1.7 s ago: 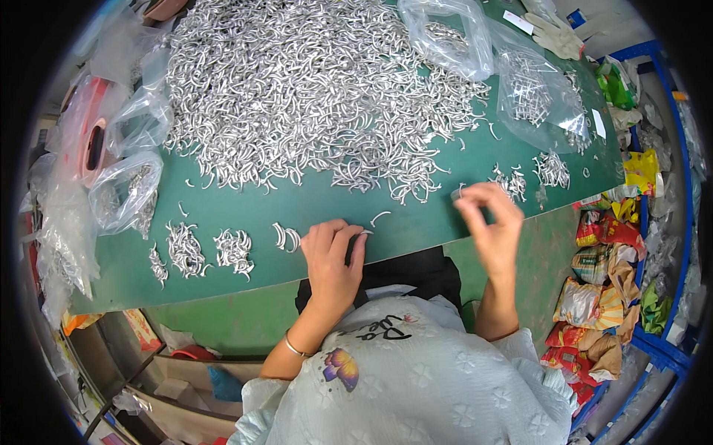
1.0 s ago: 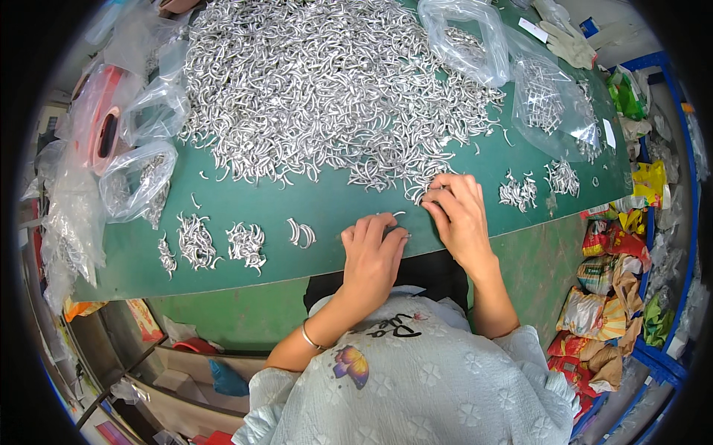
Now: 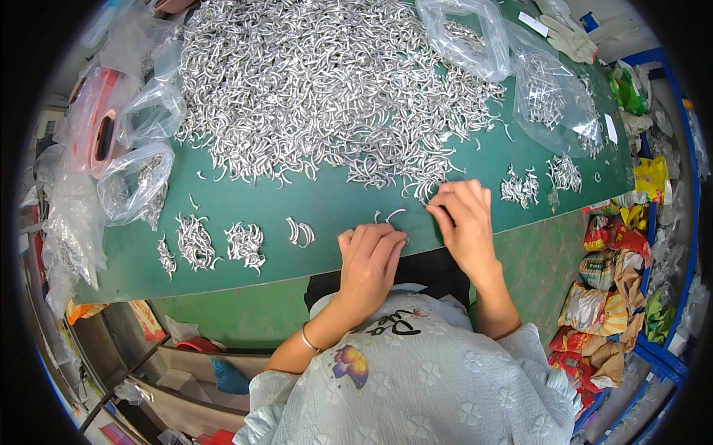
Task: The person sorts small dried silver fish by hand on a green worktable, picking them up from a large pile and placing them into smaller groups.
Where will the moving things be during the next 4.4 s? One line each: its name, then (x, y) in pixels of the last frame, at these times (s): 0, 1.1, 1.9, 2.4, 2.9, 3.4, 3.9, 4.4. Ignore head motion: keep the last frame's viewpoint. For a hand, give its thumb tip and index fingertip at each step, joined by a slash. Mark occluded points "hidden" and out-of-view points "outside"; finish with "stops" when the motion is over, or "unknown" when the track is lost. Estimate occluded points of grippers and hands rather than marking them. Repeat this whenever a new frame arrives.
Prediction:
right hand: (433, 208)/(437, 202) (446, 186)/(450, 164) (435, 174)/(438, 166) (469, 164)/(459, 152) (440, 167)/(446, 159) (447, 160)/(452, 156) (409, 216)/(413, 210) (421, 178)/(431, 179)

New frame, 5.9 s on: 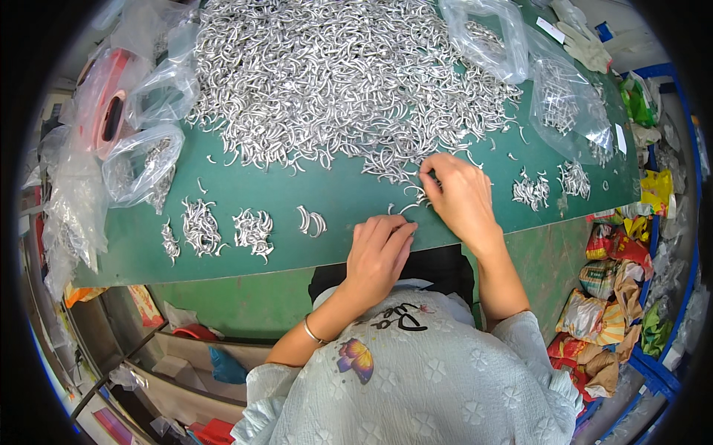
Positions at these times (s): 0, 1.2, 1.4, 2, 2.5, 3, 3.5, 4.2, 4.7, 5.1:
left hand: (407, 242)/(413, 226) (406, 245)/(410, 230) (404, 244)/(407, 230) (280, 235)/(278, 222) (359, 228)/(385, 222) (370, 241)/(383, 232) (365, 244)/(381, 231) (356, 222)/(377, 202) (357, 222)/(377, 202) (366, 232)/(384, 215)
right hand: (426, 172)/(431, 172) (449, 172)/(435, 172) (432, 186)/(422, 187) (424, 189)/(409, 188) (383, 238)/(380, 222) (414, 164)/(413, 147) (462, 133)/(461, 120) (376, 168)/(381, 162) (405, 196)/(408, 190) (416, 177)/(426, 171)

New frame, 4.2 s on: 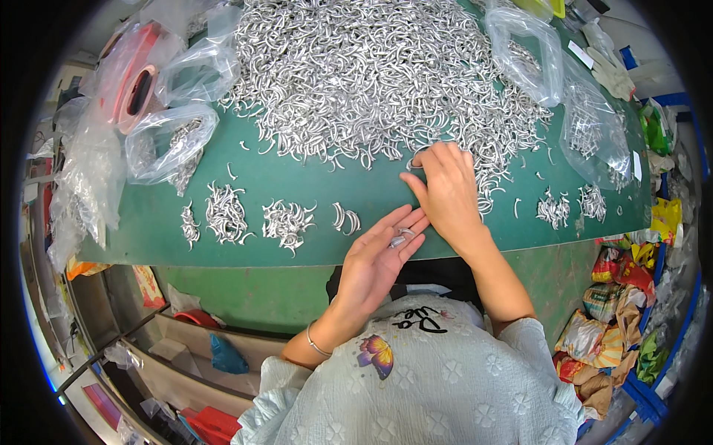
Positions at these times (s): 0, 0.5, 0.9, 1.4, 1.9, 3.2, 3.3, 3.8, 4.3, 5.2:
small handful of dried silver fish: (401, 237) (403, 237) (403, 244) (402, 253) (410, 233) (408, 244) stops
left hand: (390, 225)/(409, 207) (391, 225)/(409, 206) (398, 235)/(416, 220) (401, 237)/(418, 220) (402, 222)/(422, 206) (404, 235)/(419, 218) (404, 235)/(420, 218) (402, 234)/(419, 218) stops
right hand: (411, 174)/(417, 169) (437, 204)/(442, 199) (448, 186)/(458, 181) (464, 180)/(469, 174) (432, 206)/(436, 189) (513, 157)/(501, 149) (507, 151)/(500, 141) (478, 164)/(486, 149) (466, 175)/(471, 173) (456, 136)/(459, 134)

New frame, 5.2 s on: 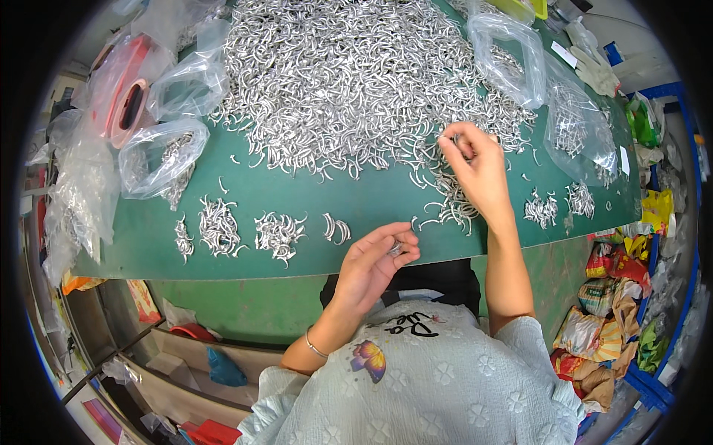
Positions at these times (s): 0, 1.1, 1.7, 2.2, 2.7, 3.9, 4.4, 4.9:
pinch of dried silver fish: hidden hidden hidden hidden hidden (468, 168) (499, 181) (486, 174)
right hand: (443, 142)/(446, 140) (461, 183)/(474, 168) (456, 179)/(459, 172) (444, 188)/(446, 172) (446, 176)/(452, 174) (445, 160)/(445, 158) (477, 161)/(478, 156) (462, 167)/(461, 161)

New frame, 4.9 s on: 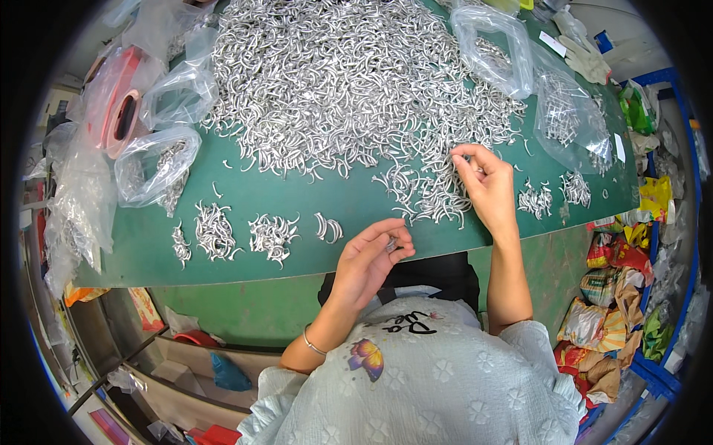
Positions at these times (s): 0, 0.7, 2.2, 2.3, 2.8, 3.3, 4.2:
pinch of dried silver fish: (476, 167) (461, 166) (436, 183) hidden hidden hidden hidden
right hand: (452, 160)/(450, 155) (445, 168)/(448, 158) (418, 190)/(424, 183) (418, 182)/(424, 174) (419, 178)/(425, 170) (426, 174)/(430, 172) (428, 200)/(428, 190)

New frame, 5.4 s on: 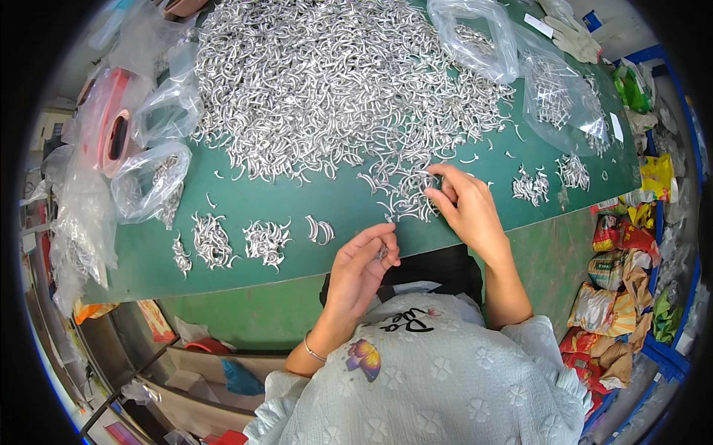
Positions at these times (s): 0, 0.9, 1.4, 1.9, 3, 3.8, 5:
pinch of dried silver fish: hidden hidden hidden hidden (466, 160) (474, 177) hidden
left hand: (376, 241)/(392, 225) (371, 245)/(386, 229) (374, 246)/(389, 229) (372, 245)/(388, 230) (371, 244)/(387, 229) (372, 244)/(387, 228) (361, 234)/(390, 212)
right hand: (426, 194)/(435, 176) (452, 200)/(446, 188) (427, 166)/(429, 160) (425, 167)/(428, 154) (441, 151)/(447, 148) (445, 175)/(454, 174) (449, 174)/(451, 167)

